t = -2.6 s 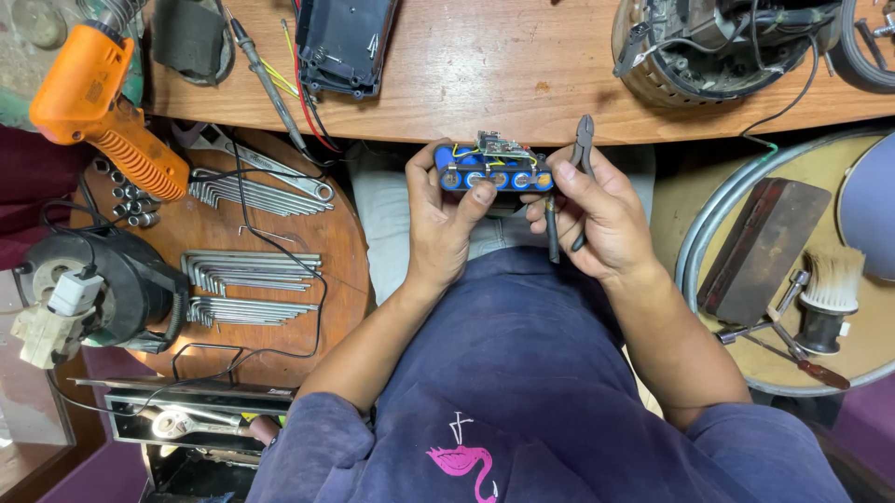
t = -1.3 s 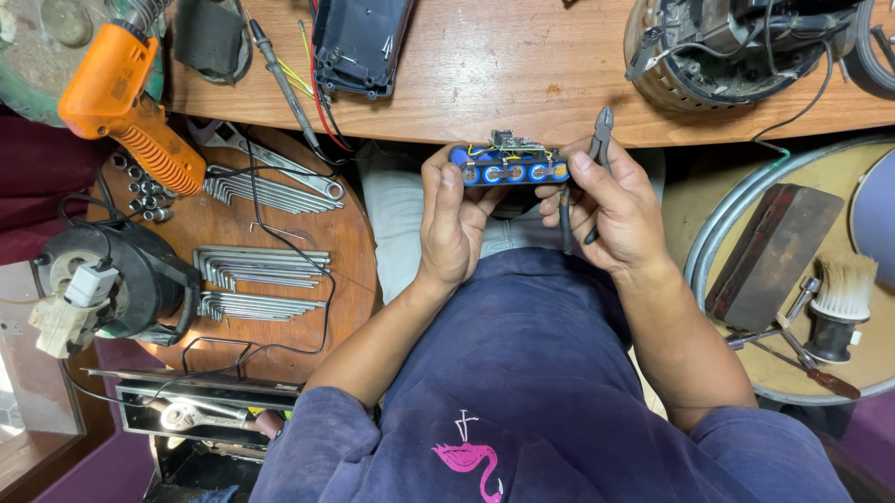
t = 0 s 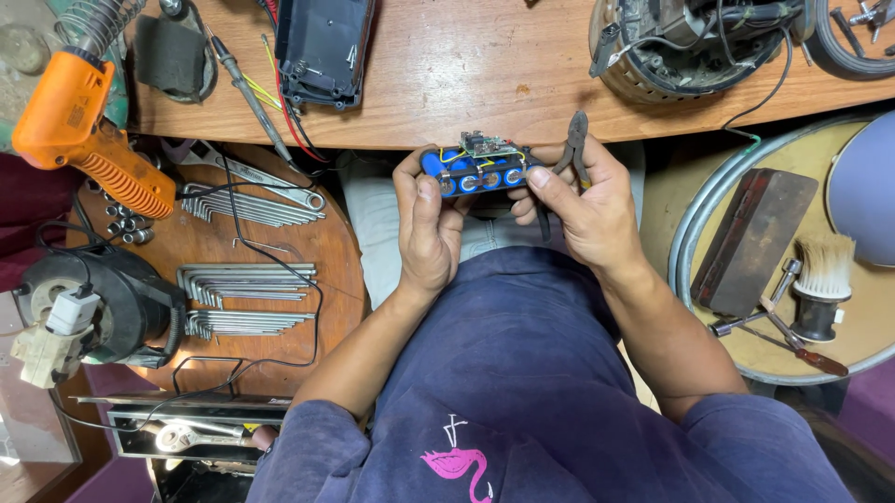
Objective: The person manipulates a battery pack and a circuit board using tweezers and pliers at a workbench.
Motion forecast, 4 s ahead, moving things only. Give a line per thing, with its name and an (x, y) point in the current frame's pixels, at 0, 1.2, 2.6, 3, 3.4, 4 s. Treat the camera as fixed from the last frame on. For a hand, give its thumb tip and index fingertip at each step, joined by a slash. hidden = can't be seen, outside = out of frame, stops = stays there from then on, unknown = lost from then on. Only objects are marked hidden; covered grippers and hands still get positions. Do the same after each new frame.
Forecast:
blue battery pack with circuit board: (475, 166) (475, 164) (468, 147) (469, 149) (460, 155) (422, 135)
black-handled cutting pliers: (569, 165) (566, 166) (562, 159) (563, 160) (556, 166) (488, 79)
left hand: (425, 183)/(433, 152) (429, 181)/(426, 148) (437, 182)/(408, 111) (467, 180)/(415, 126) (474, 183)/(410, 122) (436, 178)/(385, 94)
right hand: (531, 172)/(534, 152) (537, 170)/(533, 148) (526, 170)/(526, 140) (528, 170)/(526, 144) (522, 179)/(518, 153) (489, 95)/(488, 51)

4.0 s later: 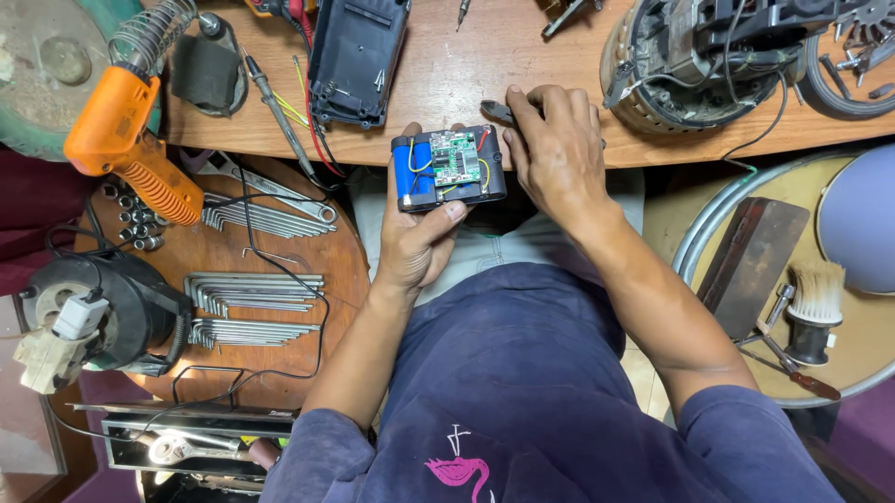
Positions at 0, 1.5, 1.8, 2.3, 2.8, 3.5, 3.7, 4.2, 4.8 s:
blue battery pack with circuit board: (447, 166) (503, 183) (501, 185) (495, 185) (395, 227) (381, 225) (386, 217) (399, 210) (413, 233)
black-handled cutting pliers: (509, 116) (493, 173) stops
long metal tweezers: hidden hidden hidden hidden hidden hidden (434, 58) (525, 48) (671, 215)
left hand: (461, 207)/(414, 127) (523, 220)/(463, 153) (523, 219)/(464, 153) (519, 221)/(461, 153) (424, 264)/(357, 187) (400, 265)/(355, 191) (403, 256)/(363, 181) (404, 245)/(378, 184) (406, 243)/(403, 201)
right hand: (508, 130)/(510, 91) (580, 206)/(570, 186) (578, 207)/(567, 187) (565, 210)/(564, 190) (478, 207)/(482, 207) (427, 106)/(424, 100) (447, 86)/(444, 78) (541, 72)/(546, 75) (629, 286)/(657, 267)

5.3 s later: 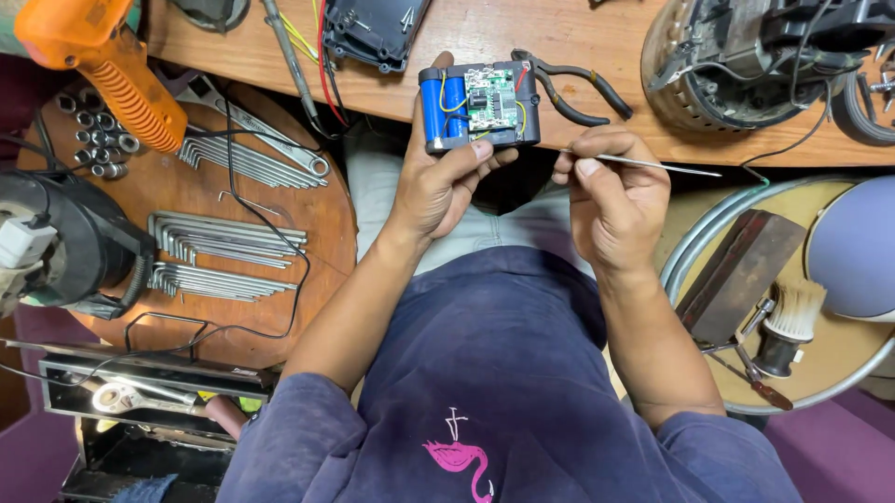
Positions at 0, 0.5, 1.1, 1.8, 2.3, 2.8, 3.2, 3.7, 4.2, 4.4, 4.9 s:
long metal tweezers: (629, 161) (619, 142) (610, 124) (596, 128) (593, 136) stops
right hand: (581, 162)/(583, 154) (566, 139)/(578, 116) (558, 121)/(570, 113) (549, 124)/(553, 120) (549, 130)/(553, 128) (552, 133)/(559, 131) (555, 131)/(562, 128) (552, 134)/(558, 134) (552, 134)/(559, 132) stops

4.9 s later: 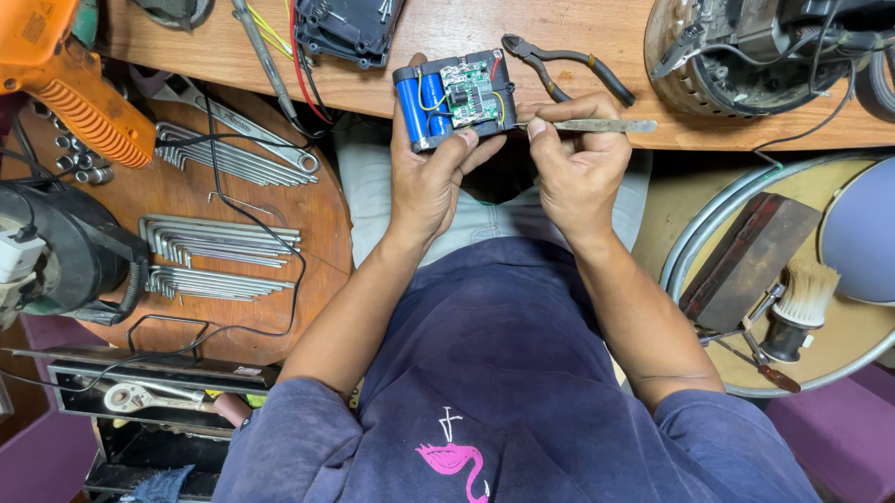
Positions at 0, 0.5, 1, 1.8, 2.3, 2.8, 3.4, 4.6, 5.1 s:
blue battery pack with circuit board: (453, 99) (475, 88) (490, 98) (474, 81) stops
long metal tweezers: (586, 126) (612, 146) (641, 137) (608, 116) (578, 141) (573, 137) (576, 133) (572, 131) (581, 128)
left hand: (473, 135)/(417, 65) (481, 116)/(465, 72) (490, 116)/(483, 86) (493, 116)/(454, 63) (497, 120)/(441, 49) (497, 114)/(456, 69) (495, 110)/(453, 61) (494, 114)/(451, 61) (491, 116)/(456, 65)
right hand: (539, 120)/(547, 118) (572, 132)/(585, 134) (595, 129)/(603, 119) (561, 104)/(567, 100) (533, 127)/(542, 128) (532, 116)/(533, 118) (532, 118)/(538, 119) (533, 117)/(534, 117) (538, 120)/(544, 118)

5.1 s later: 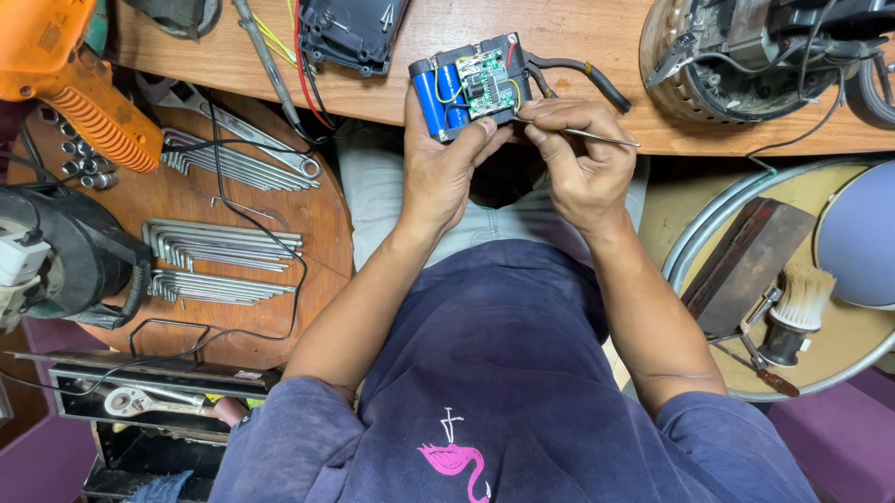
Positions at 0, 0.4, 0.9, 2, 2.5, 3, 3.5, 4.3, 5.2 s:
blue battery pack with circuit board: (470, 88) (472, 97) (492, 103) (505, 115) stops
long metal tweezers: (576, 133) (593, 166) (634, 195) (644, 202) stops
left hand: (488, 122)/(453, 72) (498, 138)/(444, 74) (524, 153)/(469, 81) (540, 161)/(474, 96) (540, 163)/(477, 94) stops
right hand: (534, 125)/(539, 124) (535, 142)/(547, 145) (562, 160)/(576, 168) (571, 171)/(591, 179) (573, 166)/(587, 178) (563, 169)/(578, 182) (574, 168)/(590, 177) (575, 167)/(589, 178) (565, 171)/(582, 181)

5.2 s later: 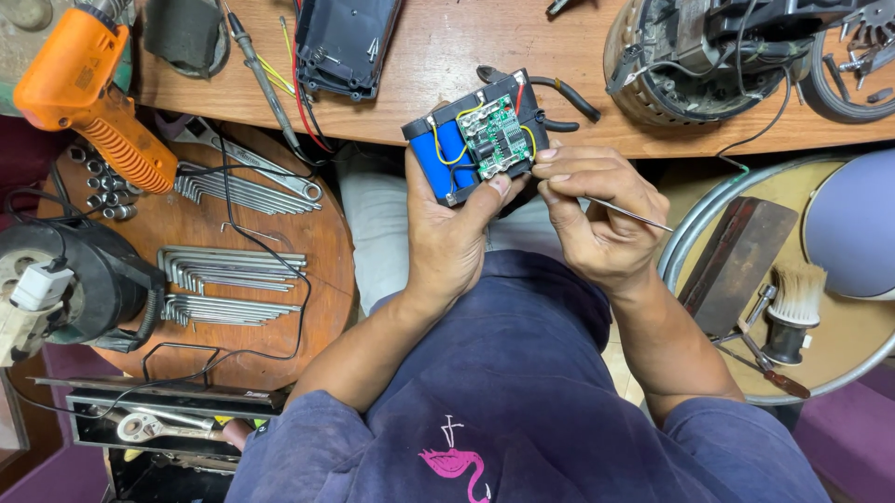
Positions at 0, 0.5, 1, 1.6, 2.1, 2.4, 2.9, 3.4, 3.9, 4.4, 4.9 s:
blue battery pack with circuit board: (475, 137) (478, 139) (481, 135) (473, 144) (476, 154) (474, 152) (485, 152) (501, 157) stops
long metal tweezers: (601, 203) (601, 201) (639, 180) (609, 188) (611, 187) (606, 191) (625, 179) (656, 169) (639, 177) (639, 171) (648, 171)
left hand: (512, 172)/(456, 120) (511, 179)/(458, 129) (505, 180)/(456, 116) (501, 188)/(426, 111) (484, 202)/(425, 145) (484, 206)/(426, 151) (497, 209)/(453, 121) (521, 208)/(507, 153) (516, 208)/(504, 157) (526, 203)/(511, 145) (526, 206)/(512, 148)
right hand: (534, 178)/(550, 186) (538, 177)/(552, 183) (581, 172)/(594, 171) (562, 174)/(575, 173) (574, 173)/(580, 172) (565, 174)/(572, 173) (583, 166)/(593, 166) (621, 156)/(628, 158) (592, 161)/(600, 161) (591, 156)/(597, 155) (601, 156)/(604, 154)

